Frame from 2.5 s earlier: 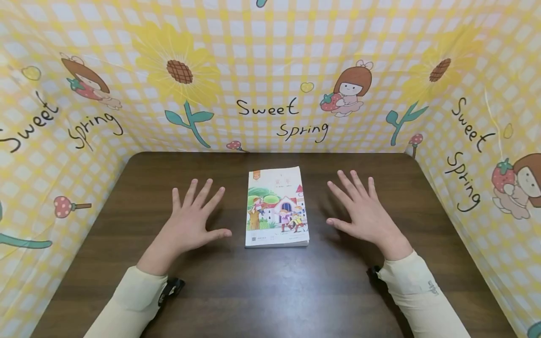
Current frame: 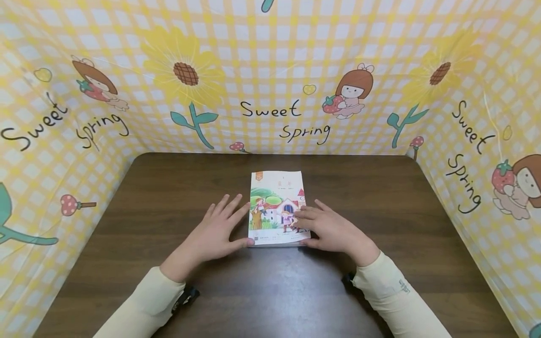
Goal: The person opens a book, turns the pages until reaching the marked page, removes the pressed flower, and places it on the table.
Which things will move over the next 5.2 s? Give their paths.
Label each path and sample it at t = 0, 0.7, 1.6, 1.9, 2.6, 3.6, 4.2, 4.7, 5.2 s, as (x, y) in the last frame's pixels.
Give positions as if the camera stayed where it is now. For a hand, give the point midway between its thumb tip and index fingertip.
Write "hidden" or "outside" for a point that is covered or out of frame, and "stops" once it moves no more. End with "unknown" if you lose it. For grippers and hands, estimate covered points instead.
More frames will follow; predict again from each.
illustrated paperback book: (278, 207) (278, 207) (279, 207) (279, 207) (271, 208) (256, 208) stops
left hand: (244, 221) (268, 232) (263, 228) (256, 217) (239, 216) (227, 225) (229, 231) (232, 229) (253, 235)
right hand: (289, 233) (289, 229) (301, 212) (299, 216) (295, 222) (285, 229) (287, 233) (297, 236) (296, 226)

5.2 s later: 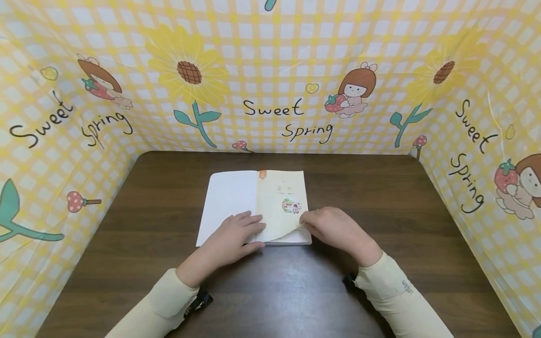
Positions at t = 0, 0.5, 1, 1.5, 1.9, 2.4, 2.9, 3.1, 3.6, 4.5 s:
left hand: (255, 232) (255, 234) (243, 209) (243, 215) (241, 222) (246, 226) (248, 226) (251, 228) (255, 234) (244, 212)
right hand: (298, 225) (293, 216) (295, 207) (289, 223) (286, 231) (288, 233) (298, 233) (297, 229) (291, 220) (288, 220)

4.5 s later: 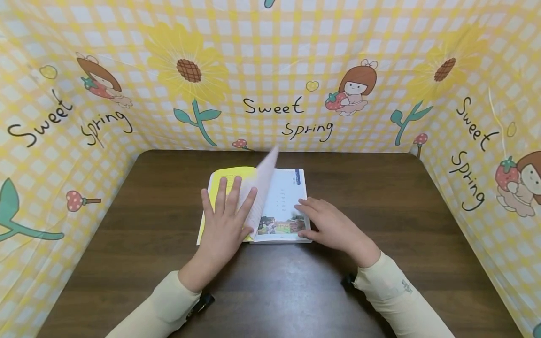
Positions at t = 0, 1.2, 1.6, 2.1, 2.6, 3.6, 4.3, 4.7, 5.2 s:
left hand: (244, 211) (244, 224) (252, 226) (256, 234) (246, 209) (241, 222) (245, 224) (255, 233) (254, 233)
right hand: (288, 219) (295, 233) (295, 226) (292, 218) (294, 202) (288, 230) (298, 232) (297, 223) (290, 216)

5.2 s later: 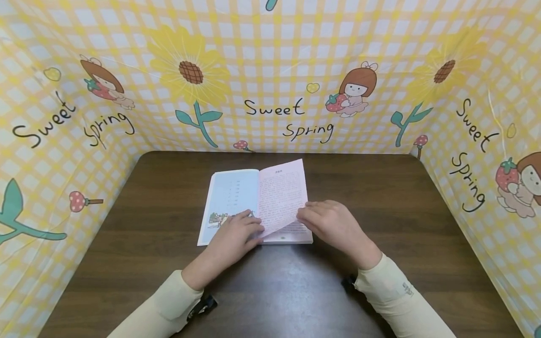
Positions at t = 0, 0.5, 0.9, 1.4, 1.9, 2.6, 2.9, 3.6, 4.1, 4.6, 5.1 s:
left hand: (255, 234) (242, 207) (244, 210) (241, 219) (242, 223) (256, 235) (257, 236) (247, 210) (241, 214) (243, 223) (247, 226)
right hand: (290, 216) (293, 209) (290, 219) (289, 231) (291, 233) (297, 234) (295, 229) (289, 206) (288, 220) (288, 230) (290, 233)

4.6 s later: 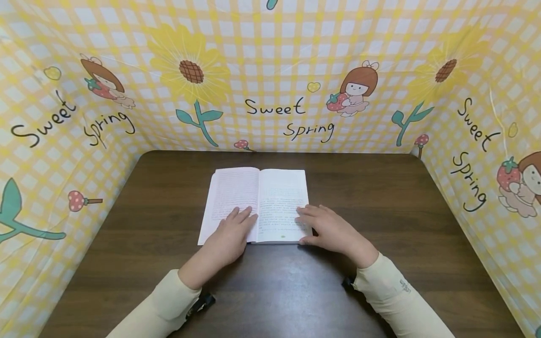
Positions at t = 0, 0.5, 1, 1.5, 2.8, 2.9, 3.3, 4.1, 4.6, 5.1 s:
left hand: (243, 222) (248, 225) (255, 229) (256, 232) (237, 215) (238, 217) (239, 222) (252, 231) (256, 235) (246, 209)
right hand: (289, 230) (291, 233) (300, 226) (291, 216) (289, 231) (289, 231) (295, 235) (297, 225) (293, 218) (295, 202)

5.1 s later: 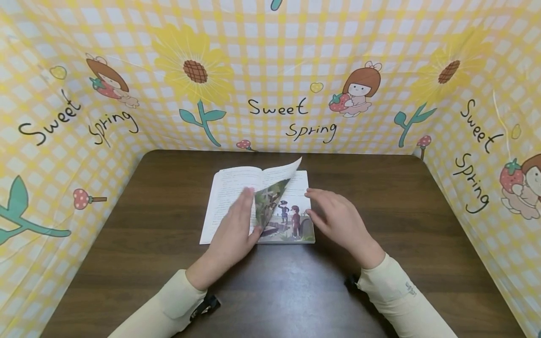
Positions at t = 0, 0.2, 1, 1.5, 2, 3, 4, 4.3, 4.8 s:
left hand: (248, 208) (243, 206) (241, 219) (245, 222) (245, 221) (259, 232) (245, 215) (244, 219) (244, 220)
right hand: (297, 202) (295, 207) (291, 229) (292, 231) (296, 234) (293, 214) (289, 227) stops

